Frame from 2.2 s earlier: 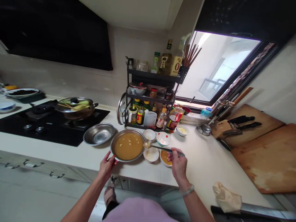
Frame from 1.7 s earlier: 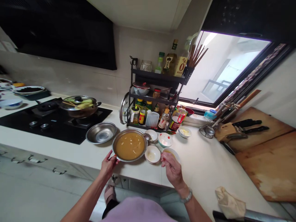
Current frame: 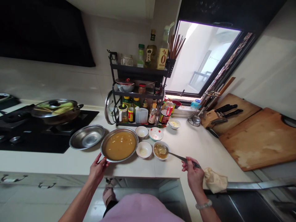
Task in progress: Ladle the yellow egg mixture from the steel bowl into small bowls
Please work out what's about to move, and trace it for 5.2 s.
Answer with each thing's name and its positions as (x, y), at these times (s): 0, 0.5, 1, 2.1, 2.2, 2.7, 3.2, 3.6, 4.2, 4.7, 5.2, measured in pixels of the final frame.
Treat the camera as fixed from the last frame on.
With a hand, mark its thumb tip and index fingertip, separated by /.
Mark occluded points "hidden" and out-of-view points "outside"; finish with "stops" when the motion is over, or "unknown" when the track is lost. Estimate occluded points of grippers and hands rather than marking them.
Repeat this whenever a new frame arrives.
steel ladle with dark handle: (177, 156) (174, 154) (146, 145) (175, 155) (175, 155) (157, 145) (149, 145) (172, 156) (177, 156) (161, 146) (144, 145)
right hand: (188, 158)/(187, 158) (186, 154)/(185, 154) (154, 148)/(152, 147) (187, 156)/(185, 156) (187, 155)/(186, 156) (166, 144)/(165, 145) (159, 154)/(155, 151) (179, 162)/(177, 159) (188, 157)/(187, 157) (171, 146)/(170, 147) (152, 154)/(149, 152)

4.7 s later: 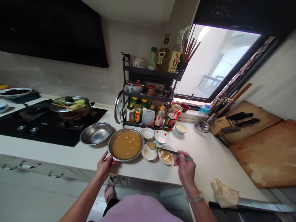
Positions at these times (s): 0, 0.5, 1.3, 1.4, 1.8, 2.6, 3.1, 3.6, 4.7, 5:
steel ladle with dark handle: (168, 150) (151, 147) (181, 162) (183, 162) (183, 160) (149, 148) (179, 161) (183, 162) (152, 147) (179, 156)
right hand: (179, 151)/(178, 152) (160, 158)/(156, 155) (193, 165)/(190, 164) (195, 164)/(193, 165) (195, 162)/(194, 162) (156, 159)/(152, 156) (185, 168)/(183, 165) (195, 164)/(193, 164) (161, 157)/(157, 154) (186, 161)/(183, 159)

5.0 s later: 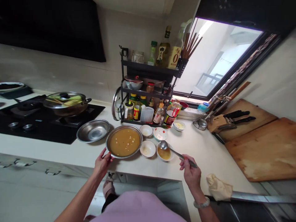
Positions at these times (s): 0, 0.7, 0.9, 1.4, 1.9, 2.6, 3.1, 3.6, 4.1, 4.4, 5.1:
steel ladle with dark handle: (177, 154) (181, 159) (181, 158) (165, 147) (153, 144) (178, 159) (181, 157) (155, 143) (170, 147) (179, 158) (181, 157)
right hand: (185, 158)/(182, 156) (193, 161)/(191, 161) (194, 160)/(192, 160) (175, 147)/(174, 147) (160, 154)/(157, 151) (188, 161)/(186, 161) (193, 158)/(191, 158) (164, 144)/(163, 144) (178, 154)/(174, 151) (186, 163)/(183, 161) (193, 159)/(192, 159)

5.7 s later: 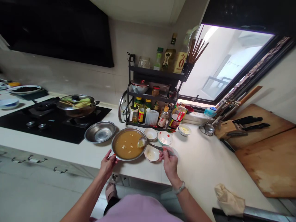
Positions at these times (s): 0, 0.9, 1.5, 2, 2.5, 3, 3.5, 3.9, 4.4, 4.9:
steel ladle with dark handle: (156, 147) (182, 166) (187, 163) (161, 147) (163, 147) (177, 163) (185, 164) (171, 148) (150, 148) (186, 164)
left hand: (116, 154)/(112, 148) (116, 155)/(112, 148) (116, 155)/(112, 148) (116, 154)/(111, 149) (116, 154)/(112, 149) (116, 155)/(114, 149) (115, 156)/(114, 151) (123, 165)/(121, 163) (155, 170)/(154, 169) (168, 160)/(165, 156)
right hand: (165, 149)/(162, 148) (191, 170)/(189, 168) (199, 164)/(198, 165) (171, 146)/(169, 147) (172, 156)/(169, 153) (184, 170)/(184, 170) (196, 167)/(197, 168) (181, 148)/(181, 149) (158, 158)/(153, 155) (194, 175)/(189, 170)

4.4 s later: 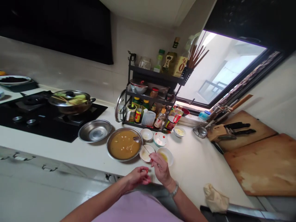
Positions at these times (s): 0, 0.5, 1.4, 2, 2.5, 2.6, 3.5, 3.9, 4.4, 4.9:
steel ladle with dark handle: (147, 150) (179, 166) (189, 171) (164, 158) (151, 146) (149, 143) (136, 152) (143, 145) (140, 144) (128, 153)
small white bowl with red pattern: (165, 157) (163, 157) (166, 160) (143, 150) (114, 150) (110, 151) (118, 147) (112, 148) (106, 149) (111, 149)
left hand: (150, 171)/(149, 170) (163, 161)/(160, 157) (163, 168)/(159, 157) (141, 158)/(135, 150) (112, 158)/(105, 154) (108, 158)/(99, 155) (117, 152)/(109, 148) (111, 154)/(103, 150) (105, 156)/(96, 151) (111, 154)/(102, 148)
right hand: (154, 160)/(149, 157) (187, 176)/(182, 172) (203, 174)/(199, 172) (177, 158)/(173, 157) (161, 142)/(160, 143) (159, 141)/(157, 141) (146, 153)/(142, 151) (153, 142)/(152, 143) (147, 151)/(144, 149) (137, 157)/(134, 155)

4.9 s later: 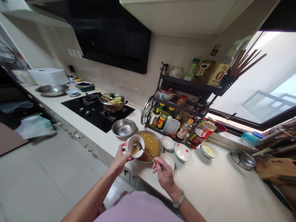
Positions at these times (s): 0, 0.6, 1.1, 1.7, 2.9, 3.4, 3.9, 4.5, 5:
steel ladle with dark handle: (149, 155) (164, 149) (159, 153) (160, 154) (159, 158) (162, 161) (189, 204) (206, 206) (199, 190)
small white bowl with red pattern: (135, 146) (132, 146) (134, 144) (141, 142) (145, 149) (151, 151) (176, 180) (192, 187) (186, 175)
beige cleaning cloth: outside outside outside outside outside outside (197, 204) outside outside
left hand: (134, 151)/(128, 143) (131, 150)/(125, 144) (132, 150)/(126, 140) (137, 152)/(138, 138) (142, 157)/(139, 154) (145, 159)/(143, 156) (171, 188)/(167, 178) (187, 194)/(184, 185) (182, 179)/(180, 175)
right hand: (157, 162)/(154, 159) (174, 150)/(173, 150) (166, 158)/(163, 156) (168, 153)/(167, 154) (174, 172)/(176, 162) (216, 204)/(213, 201) (190, 213)/(186, 201) outside (218, 217)/(219, 205)

